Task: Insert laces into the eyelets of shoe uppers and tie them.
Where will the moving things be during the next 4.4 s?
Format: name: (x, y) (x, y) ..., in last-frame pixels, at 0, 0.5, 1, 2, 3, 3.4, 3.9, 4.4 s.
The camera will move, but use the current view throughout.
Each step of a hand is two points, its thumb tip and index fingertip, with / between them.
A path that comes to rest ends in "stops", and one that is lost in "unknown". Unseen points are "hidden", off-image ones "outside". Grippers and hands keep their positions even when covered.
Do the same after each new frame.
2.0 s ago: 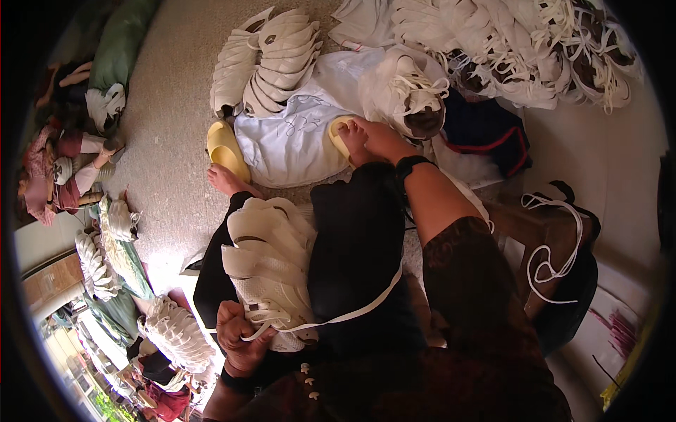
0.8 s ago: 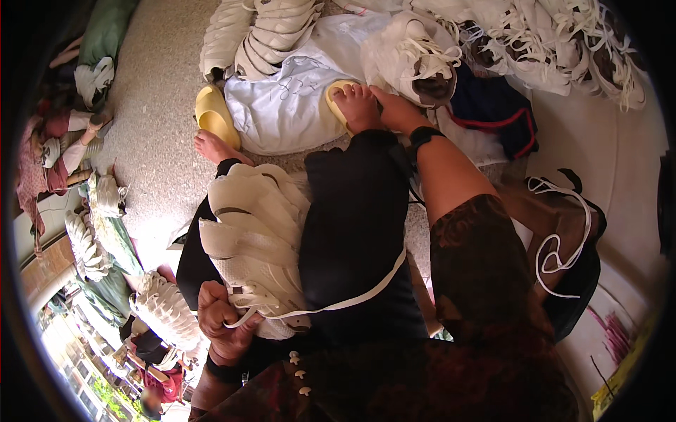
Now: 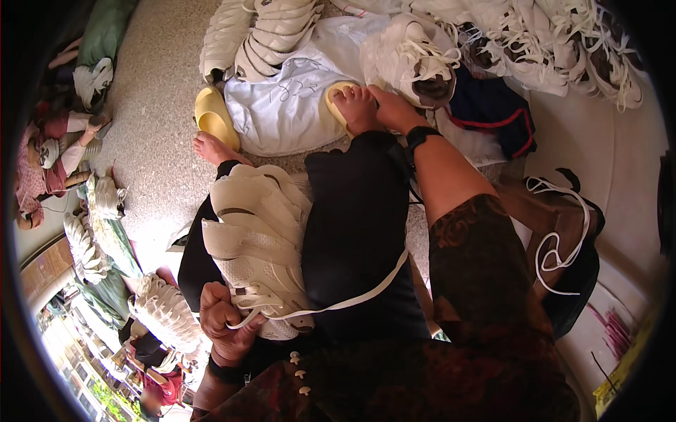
white shoe upper: (259, 280) (260, 279) (262, 271) (264, 259) (262, 272) (257, 287) (262, 272) (259, 256)
white flat shoelace: (281, 316) (281, 317) (276, 304) (266, 262) (270, 282) (263, 294) (267, 277) (263, 265)
left hand: (271, 316)/(235, 321) (270, 316)/(236, 321) (276, 308)/(243, 313) (266, 289)/(243, 274) (223, 299)/(215, 291) (259, 317)/(233, 301) (248, 285)/(238, 273) (259, 278)/(250, 275)
right hand: (379, 107)/(366, 85) (370, 104)/(358, 85) (353, 125)/(332, 100) (291, 249)/(293, 250) (379, 259)/(377, 253) (315, 289)/(295, 285) (290, 274)/(290, 271) (287, 262)/(284, 258)

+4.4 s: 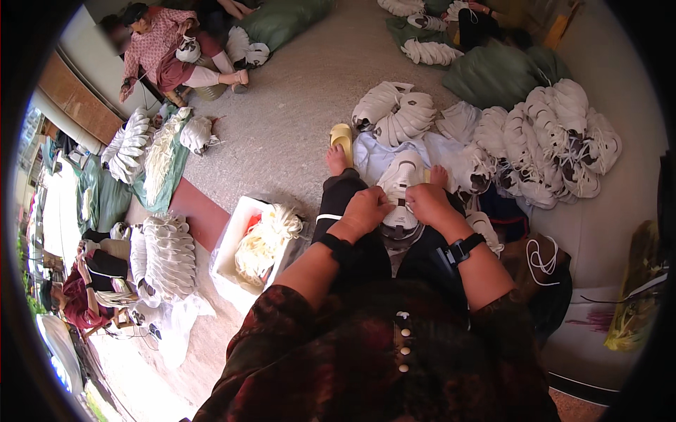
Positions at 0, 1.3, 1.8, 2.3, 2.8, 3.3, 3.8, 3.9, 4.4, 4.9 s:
left hand: (390, 206)/(381, 205) (368, 196)/(369, 196) (326, 206)/(324, 206) (220, 224)/(219, 225) (324, 223)/(322, 225) (380, 219)/(377, 222) (378, 218)/(374, 222) (378, 220)/(374, 223) (407, 218)/(405, 221) (412, 211)/(405, 212)
right hand: (412, 203)/(411, 201) (410, 205)/(409, 200) (441, 211)/(443, 212) (559, 202)/(560, 203) (488, 212)/(493, 216) (417, 207)/(426, 211) (415, 206)/(418, 206) (414, 206)/(415, 204) (414, 215)/(416, 212) (417, 213)/(416, 210)

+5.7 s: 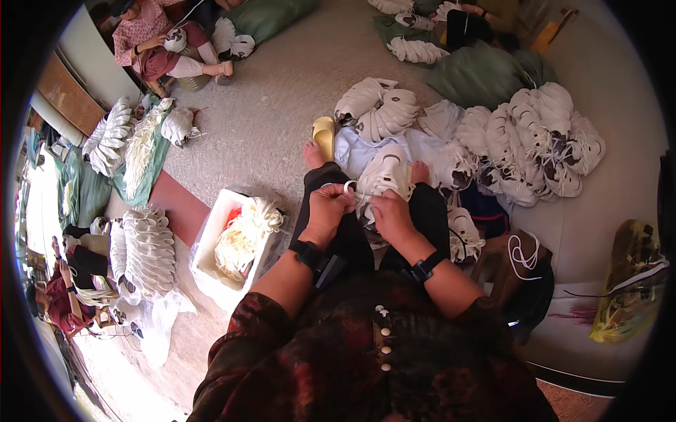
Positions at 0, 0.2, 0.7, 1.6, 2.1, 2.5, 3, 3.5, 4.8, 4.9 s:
white flat shoelace: (368, 194) (367, 190) (369, 188) (383, 196) (390, 200) (383, 202) (383, 201) (387, 199) (383, 196) (381, 197)
left hand: (355, 195)/(354, 195) (356, 193)/(355, 188) (364, 193)/(363, 189) (359, 202)/(353, 199) (373, 218)/(372, 215) (296, 205)/(293, 206) (264, 209)/(260, 209) (381, 220)/(383, 225) (375, 225)/(369, 222) (355, 233)/(349, 228)
right hand: (374, 207)/(374, 204) (374, 208)/(373, 199) (379, 208)/(374, 197) (421, 202)/(423, 202) (450, 199)/(452, 204) (451, 225)/(452, 222) (487, 216)/(488, 219) (405, 205)/(409, 213) (400, 212)/(403, 214) (400, 212)/(403, 214)

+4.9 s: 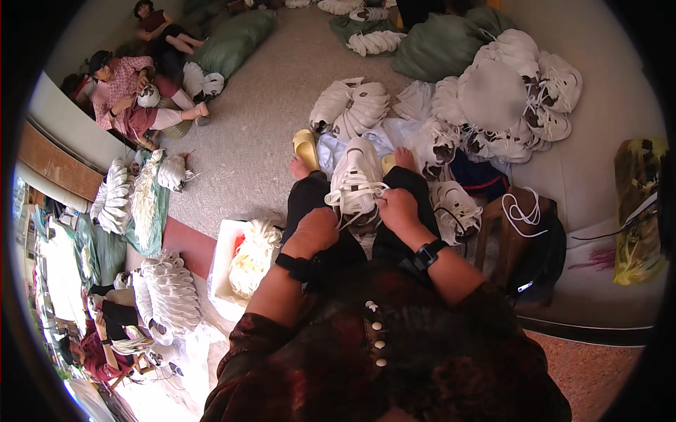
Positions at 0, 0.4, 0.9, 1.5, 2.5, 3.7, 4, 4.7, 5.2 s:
white shoe upper: (357, 181) (364, 180) (374, 171) (377, 170) (371, 180) (414, 173) (450, 160) (433, 145) (433, 145)
white flat shoelace: (357, 191) (362, 194) (368, 189) (375, 183) (374, 188) (421, 162) (464, 150) (440, 141) (440, 141)
left hand: (340, 231)/(334, 227) (307, 196)/(307, 200) (340, 206)/(338, 203) (336, 196)/(334, 195) (337, 206)/(334, 197) (341, 212)/(340, 204) (349, 222)/(346, 208) (343, 224)/(340, 206) (336, 214)/(333, 206)
right hand: (380, 200)/(384, 202) (368, 199)/(367, 198) (352, 205)/(347, 195) (355, 206)/(348, 204) (360, 223)/(362, 223) (384, 207)/(392, 204) (424, 176)/(429, 173) (389, 186)/(389, 185) (398, 173)/(405, 163)

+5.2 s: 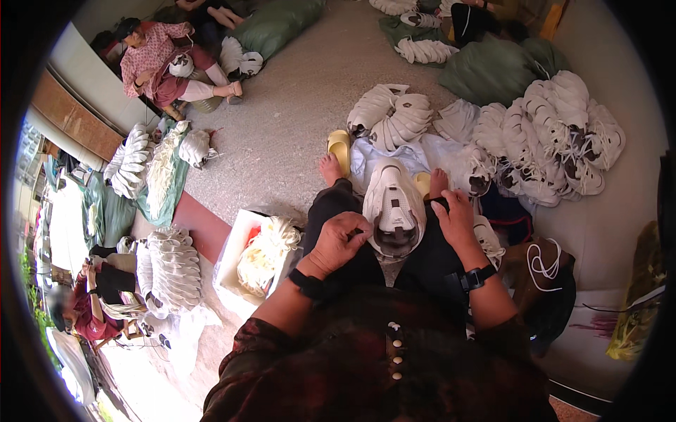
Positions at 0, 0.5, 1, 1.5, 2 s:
stack of white shoe uppers: (394, 206) (406, 222) stops
left hand: (367, 238)/(366, 229) (319, 201)/(318, 190) (334, 184)/(329, 169) stops
right hand: (436, 204)/(445, 194) (460, 222)/(465, 210) (469, 227)/(473, 211) (466, 225)/(473, 212) (464, 223)/(471, 212)

